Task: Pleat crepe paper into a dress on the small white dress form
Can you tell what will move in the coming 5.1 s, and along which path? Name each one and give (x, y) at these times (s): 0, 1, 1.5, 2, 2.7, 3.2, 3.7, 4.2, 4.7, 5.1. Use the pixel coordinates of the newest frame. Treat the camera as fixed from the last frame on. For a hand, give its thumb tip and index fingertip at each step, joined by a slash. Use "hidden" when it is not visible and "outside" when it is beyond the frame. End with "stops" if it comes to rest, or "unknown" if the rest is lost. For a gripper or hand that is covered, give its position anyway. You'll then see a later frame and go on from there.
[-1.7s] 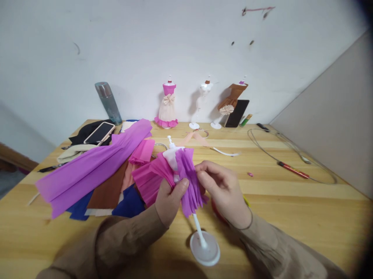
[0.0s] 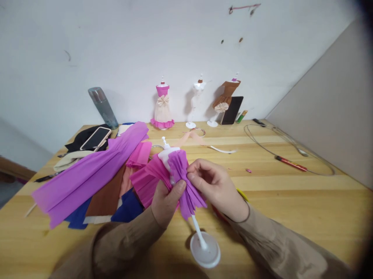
left hand: (185, 180)/(186, 172) (188, 183)/(192, 176) (186, 183)/(188, 173) (187, 184)/(192, 176) (185, 180)/(193, 178) (187, 181)/(195, 177) (184, 180)/(187, 175) stops
right hand: (186, 174)/(191, 179) (192, 169)/(194, 178) (191, 172)/(188, 179) (190, 173)/(188, 180) (189, 172)/(186, 178) (193, 168)/(194, 172) (196, 159)/(194, 161) (188, 170)/(192, 173) (189, 170)/(190, 175) (189, 170)/(189, 178)

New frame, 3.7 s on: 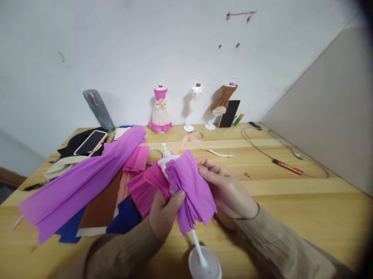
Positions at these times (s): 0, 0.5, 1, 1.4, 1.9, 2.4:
right hand: (196, 168)/(194, 168) (188, 178)/(192, 181) (189, 178)/(189, 184) (189, 178)/(189, 186) (185, 182)/(188, 186) (184, 183)/(188, 187)

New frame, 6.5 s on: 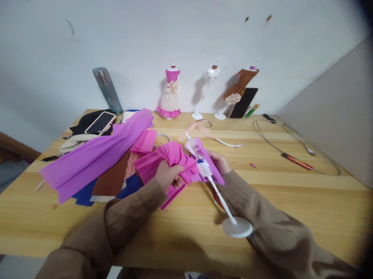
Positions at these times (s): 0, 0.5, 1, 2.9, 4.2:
small white dress form: (210, 184) (212, 182) (213, 178) (231, 160) (169, 200)
small purple crepe paper piece: (203, 164) (205, 163) (205, 158) (211, 139) (173, 175)
gathered pink crepe paper piece: (177, 159) (184, 156) (181, 153) hidden (176, 146)
left hand: (184, 170)/(178, 176) (197, 167)/(188, 172) (190, 165)/(185, 163) unknown

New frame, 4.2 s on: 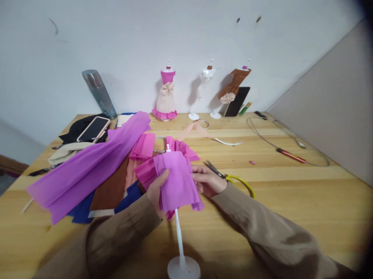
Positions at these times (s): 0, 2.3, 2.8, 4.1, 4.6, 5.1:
small white dress form: (176, 209) (190, 212) (196, 216) (195, 209) stops
small purple crepe paper piece: (178, 181) (186, 183) (190, 187) (192, 167) (187, 167) (185, 172)
right hand: (188, 175)/(186, 176) (185, 174)/(182, 169) (186, 180)/(186, 176) (198, 159)/(194, 157) (194, 156)/(194, 155) (187, 162)/(188, 164)

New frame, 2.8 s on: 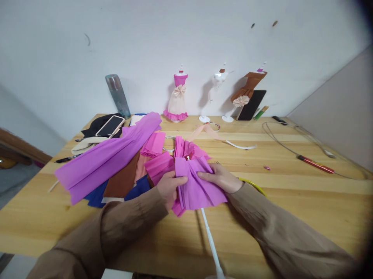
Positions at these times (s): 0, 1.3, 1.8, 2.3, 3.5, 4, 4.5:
small purple crepe paper piece: (198, 183) (200, 163) (195, 161) (194, 166) (199, 158) (201, 157) (198, 163)
left hand: (194, 179)/(192, 175) (185, 161)/(185, 157) (180, 153)/(184, 151) unknown
right hand: (194, 175)/(195, 174) (207, 153)/(203, 152) (203, 150)/(203, 150) (196, 156)/(197, 160) (207, 147)/(208, 150) (207, 146)/(208, 147) (201, 152)/(202, 154)

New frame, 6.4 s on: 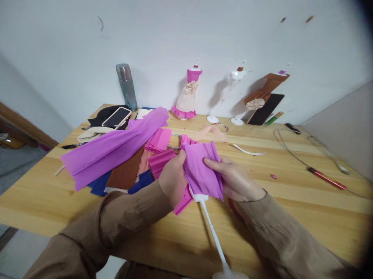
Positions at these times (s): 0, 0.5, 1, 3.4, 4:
small purple crepe paper piece: (202, 169) (208, 163) (203, 167) (208, 177) (209, 177)
left hand: (192, 145)/(207, 142) (197, 156)/(199, 152) (197, 149)/(202, 155) (213, 167)/(218, 165) (217, 180)/(220, 180)
right hand: (200, 159)/(197, 155) (211, 152)/(211, 154) (199, 164)/(203, 169) (209, 166)/(210, 158) (213, 164)/(209, 153)

